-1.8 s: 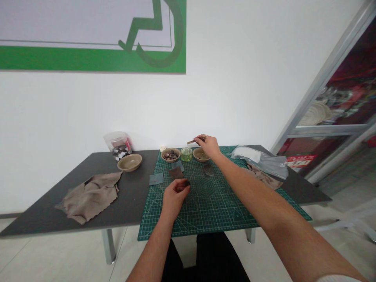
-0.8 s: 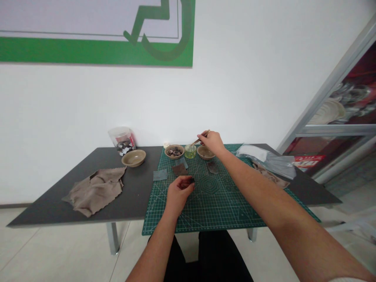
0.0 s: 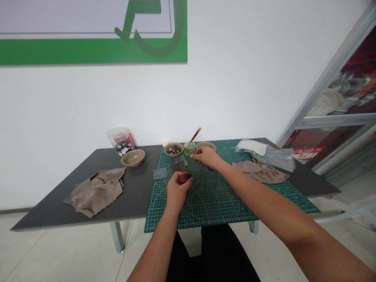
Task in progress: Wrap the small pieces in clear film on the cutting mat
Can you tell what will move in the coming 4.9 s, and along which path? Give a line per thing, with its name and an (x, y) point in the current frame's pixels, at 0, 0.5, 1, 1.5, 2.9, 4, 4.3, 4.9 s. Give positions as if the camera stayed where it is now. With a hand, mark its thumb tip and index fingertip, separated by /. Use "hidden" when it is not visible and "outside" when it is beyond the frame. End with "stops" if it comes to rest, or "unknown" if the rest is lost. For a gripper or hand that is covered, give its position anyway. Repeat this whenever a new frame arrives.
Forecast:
small dark round piece: (189, 175) (188, 176) (203, 147) hidden hidden (207, 149) stops
right hand: (190, 156)/(196, 159) (188, 179)/(191, 179) (202, 150)/(204, 148) (202, 149)/(205, 146) (204, 150)/(208, 145) (169, 154)/(168, 150) (169, 154)/(171, 152) (169, 153)/(173, 150)

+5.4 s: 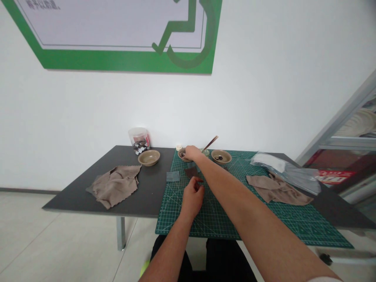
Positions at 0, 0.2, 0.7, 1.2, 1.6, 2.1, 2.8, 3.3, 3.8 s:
small dark round piece: hidden hidden hidden (184, 156) (206, 185) (202, 181) (203, 181) (201, 181) hidden
small greyish square of film: (225, 173) (225, 173) (225, 173) (225, 173) (225, 173) (228, 171) (225, 170) (234, 171) (210, 173)
left hand: (201, 188)/(204, 183) (201, 188)/(203, 184) (201, 188)/(204, 184) (199, 179)/(195, 176) (212, 189)/(211, 184) (205, 182)/(202, 179) (204, 184)/(201, 179) (201, 182)/(199, 179) (200, 183)/(201, 181)
right hand: (184, 158)/(186, 154) (185, 157)/(186, 155) (185, 159)/(185, 154) (186, 157)/(190, 157) (208, 184)/(209, 184) (231, 175)/(232, 166) (232, 174)/(229, 174) (241, 171)/(243, 170) (218, 179)/(210, 173)

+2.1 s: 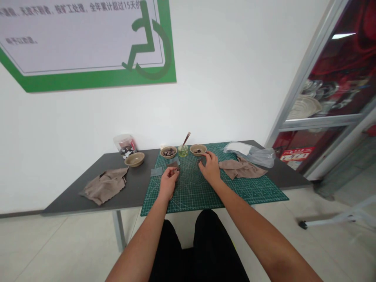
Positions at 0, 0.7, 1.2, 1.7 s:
small greyish square of film: (202, 161) (202, 161) (209, 160) (190, 165)
right hand: (201, 162)/(202, 155) (204, 162)/(203, 163) (211, 159)/(213, 158) (194, 169)/(188, 165)

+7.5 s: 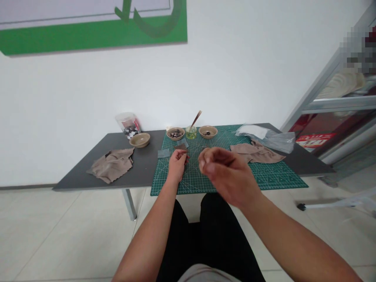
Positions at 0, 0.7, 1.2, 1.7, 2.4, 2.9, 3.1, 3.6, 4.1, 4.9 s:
small greyish square of film: (203, 151) (203, 151) (199, 151) (197, 152) (206, 145) (205, 144) (205, 144) (207, 144) (211, 146) (199, 143)
right hand: (209, 173)/(204, 167) (206, 149)/(207, 144) (200, 154)/(197, 148) (197, 158)/(200, 155) (208, 146)/(210, 142) (213, 147)/(206, 142) (213, 148)/(206, 141) (209, 143)/(208, 144) (210, 143)/(211, 143) (198, 145)/(197, 143)

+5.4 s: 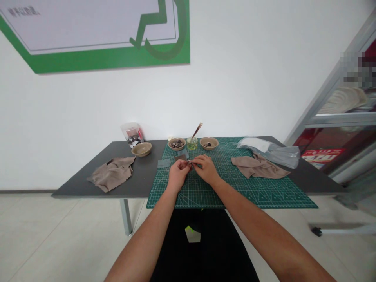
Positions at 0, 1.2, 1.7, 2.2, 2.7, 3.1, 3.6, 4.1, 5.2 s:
small greyish square of film: (192, 162) (189, 161) (188, 161) (192, 161) (199, 162) (197, 159) (199, 159) (200, 153) (202, 157)
right hand: (193, 164)/(188, 162) (192, 168)/(185, 162) (191, 168)/(186, 162) (194, 163)/(193, 160) (198, 163)/(197, 163) (194, 162)/(196, 161) (199, 155)/(198, 157) (201, 153)/(198, 153) (201, 157)/(205, 155)

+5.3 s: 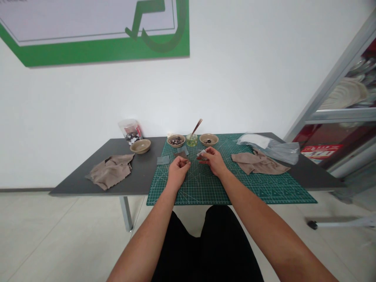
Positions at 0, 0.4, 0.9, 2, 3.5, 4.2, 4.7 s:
small greyish square of film: (202, 154) (202, 156) (203, 157) (200, 154) (197, 159) stops
right hand: (202, 154)/(206, 153) (203, 155)/(208, 152) (204, 155)/(206, 151) (198, 153)/(202, 153) (194, 162)/(193, 161) stops

